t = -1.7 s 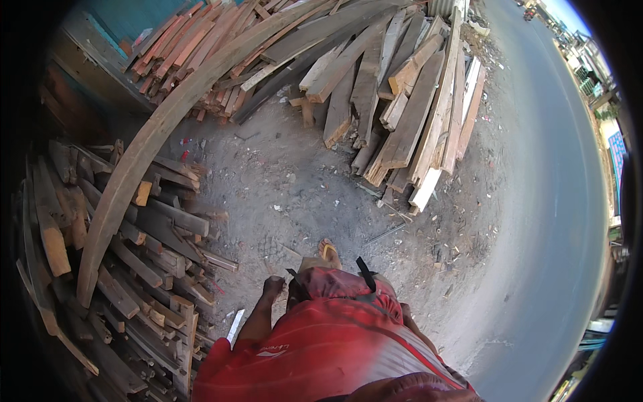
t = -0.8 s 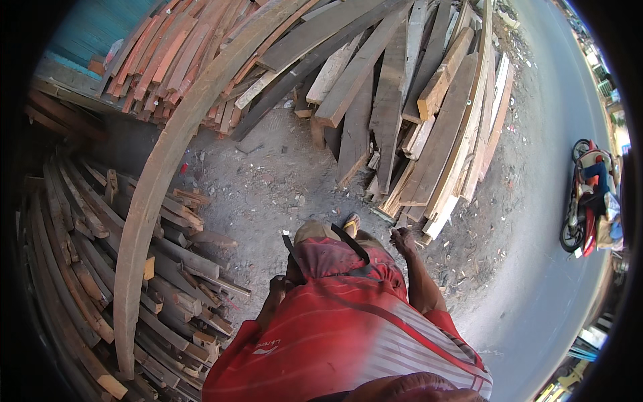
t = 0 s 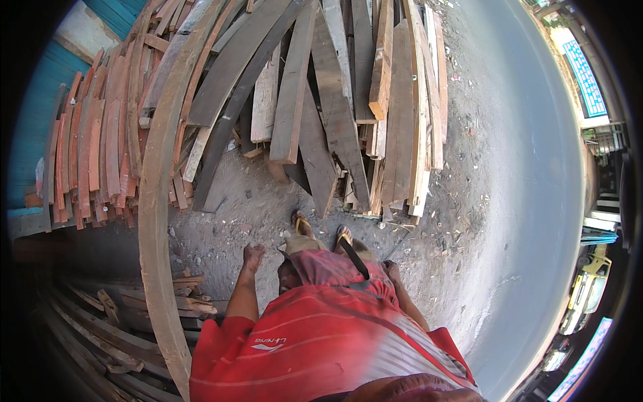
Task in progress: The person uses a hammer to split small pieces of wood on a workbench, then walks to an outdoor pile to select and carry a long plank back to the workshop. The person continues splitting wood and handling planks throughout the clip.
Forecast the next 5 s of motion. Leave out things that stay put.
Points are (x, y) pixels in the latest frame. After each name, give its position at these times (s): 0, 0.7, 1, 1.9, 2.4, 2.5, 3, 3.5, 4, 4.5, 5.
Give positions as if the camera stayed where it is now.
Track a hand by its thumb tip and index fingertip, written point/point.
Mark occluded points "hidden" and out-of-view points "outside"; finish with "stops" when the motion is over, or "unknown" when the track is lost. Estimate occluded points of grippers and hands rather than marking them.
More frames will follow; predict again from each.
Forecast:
left hand: (262, 243)/(260, 242) (282, 248)/(280, 248) (285, 253)/(283, 256) (266, 238)/(265, 239) (278, 249)/(276, 251) (289, 250)/(285, 250) (292, 241)/(288, 242) (278, 240)/(275, 240) (263, 228)/(261, 228) (264, 232)/(262, 230) (280, 228)/(281, 229)
right hand: (380, 262)/(383, 265) (381, 258)/(379, 262) (393, 265)/(390, 269) (383, 236)/(381, 241) (371, 232)/(370, 238) (379, 245)/(378, 250) (396, 246)/(393, 249) (375, 230)/(373, 235) (363, 218)/(362, 224) (364, 220)/(363, 226) (381, 237)/(379, 241)

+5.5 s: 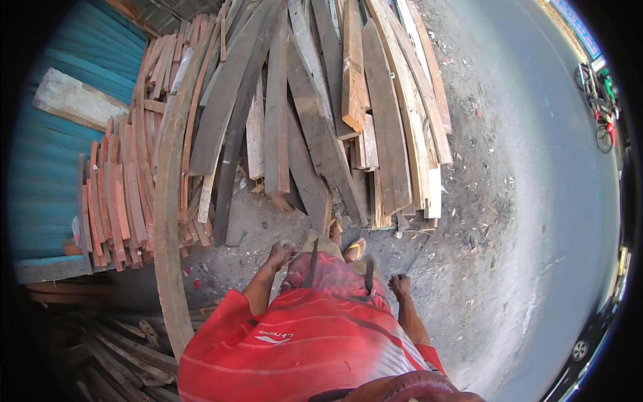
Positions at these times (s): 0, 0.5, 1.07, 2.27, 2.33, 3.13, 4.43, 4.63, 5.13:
long dark wooden plank: (332, 60) (332, 60) (332, 60) (332, 60) (332, 60) (332, 60) (323, 144) (326, 164) (336, 165)
orange-brown wooden beam: (354, 65) (354, 65) (356, 88) (349, 89) (350, 91) (346, 86) (358, 74) stops
left hand: (292, 245)/(295, 249) (328, 183)/(328, 184) (356, 127)/(338, 126) (361, 134)/(348, 131) (357, 137)/(347, 137) (338, 138)/(343, 139) (321, 245)/(334, 249) (328, 264)/(341, 264) (321, 280)/(326, 279)
right hand: (393, 273)/(391, 278) (393, 271)/(391, 276) (385, 312)/(382, 318) (385, 285)/(382, 291) (386, 280)/(383, 287) (371, 302)/(371, 310) (374, 269)/(371, 273) (350, 248)/(353, 247) (357, 263)/(364, 257)

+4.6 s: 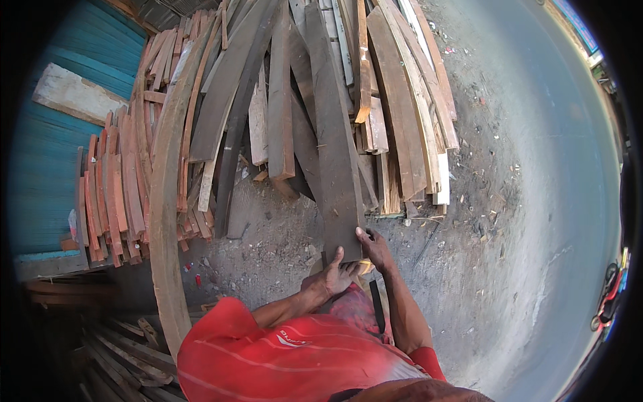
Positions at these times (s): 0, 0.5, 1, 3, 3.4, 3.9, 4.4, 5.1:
long dark wooden plank: (336, 141) (344, 143) (373, 179) (380, 310) (406, 340) (459, 375) (507, 375) outside
left hand: (338, 249)/(352, 250) (331, 267)/(336, 267) (341, 161)/(350, 176) (366, 184)/(369, 190) (397, 216)/(402, 223) (481, 273)/(488, 282) (540, 322)/(540, 332) outside
right hand: (362, 231)/(364, 232) (370, 247)/(376, 242) (388, 346)/(408, 339) (379, 332)/(393, 330) (393, 360)/(410, 358) (434, 381)/(454, 381) (461, 381)/(472, 382) outside

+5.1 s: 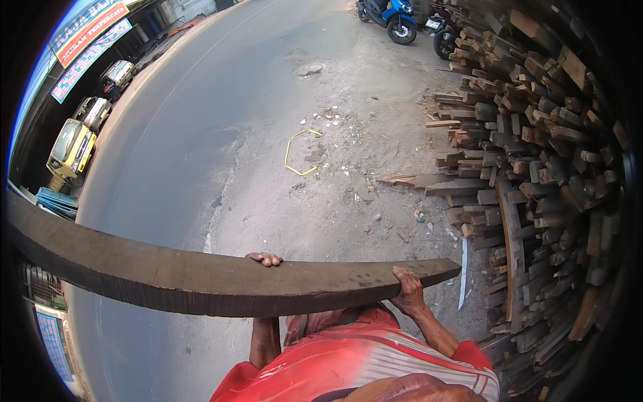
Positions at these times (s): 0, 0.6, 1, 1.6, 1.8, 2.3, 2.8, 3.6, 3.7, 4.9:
long dark wooden plank: (236, 285) (271, 87) (328, 35) (359, 16) (371, 10) (413, 5) (451, 12) (504, 32) (506, 33) (544, 57)
left hand: (248, 270)/(260, 259) (309, 90)/(323, 89) (352, 57)/(362, 59) (377, 23)/(382, 25) (389, 17)/(394, 19) (424, 13)/(428, 15) (453, 18)/(456, 21) (494, 25)/(499, 32) (496, 26)/(501, 32) (539, 50)/(542, 57)
right hand: (388, 293)/(396, 273) (377, 199)/(399, 188) (371, 118)/(390, 113) (383, 84)/(399, 82) (386, 72)/(401, 70) (417, 57)/(429, 61) (446, 46)/(452, 52) (482, 46)/(488, 52) (484, 46)/(490, 52) (525, 52)/(529, 58)

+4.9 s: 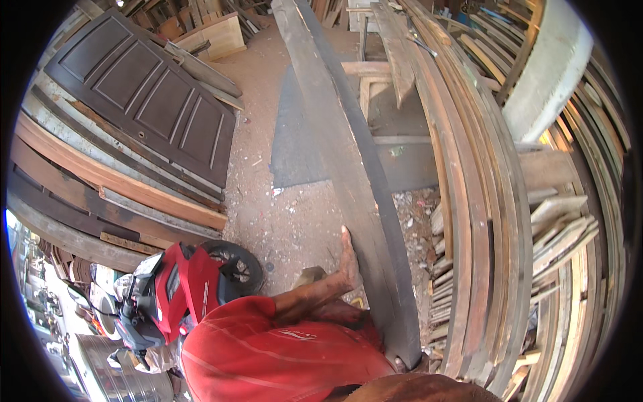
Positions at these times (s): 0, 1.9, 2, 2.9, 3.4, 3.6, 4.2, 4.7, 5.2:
long dark wooden plank: (360, 191) (361, 42) (364, 42) (362, 36) (361, 41) (362, 44) (362, 33) (365, 40) (365, 42)
left hand: (343, 228)/(378, 230) (345, 32)/(351, 46) (350, 33)/(354, 47) (358, 36)/(356, 47) (355, 35)/(353, 46) (353, 40)/(356, 50) (355, 30)/(358, 42) (355, 25)/(361, 37) (348, 23)/(345, 37)
right hand: (394, 361)/(420, 353) (363, 79)/(375, 85) (365, 73)/(375, 81) (353, 52)/(366, 44) (351, 54)/(368, 44) (350, 55)/(369, 46) (356, 42)/(368, 37) (352, 38)/(367, 31) (322, 81)/(323, 93)

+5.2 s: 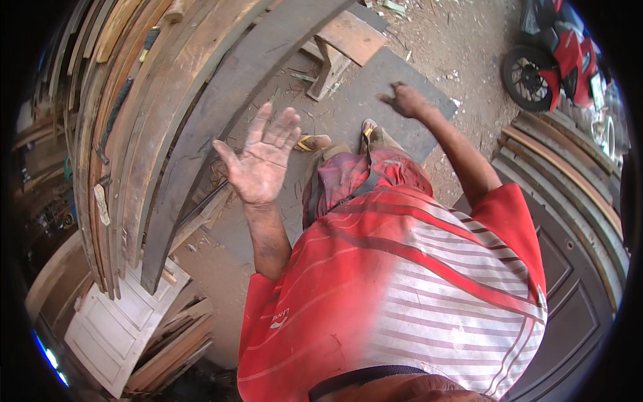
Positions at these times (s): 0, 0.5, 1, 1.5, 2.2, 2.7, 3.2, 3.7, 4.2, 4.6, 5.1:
left hand: (223, 138)/(275, 105) (379, 106)/(373, 103) (381, 69)/(366, 62) (414, 37)/(402, 39) (397, 35)/(388, 43) outside/(420, 0) outside outside unknown
right hand: (376, 99)/(387, 87) (401, 148)/(398, 149) (405, 128)/(403, 130) (449, 115)/(448, 121) (490, 98)/(486, 102) (500, 58)/(497, 63) (513, 27)/(511, 32) outside outside unknown

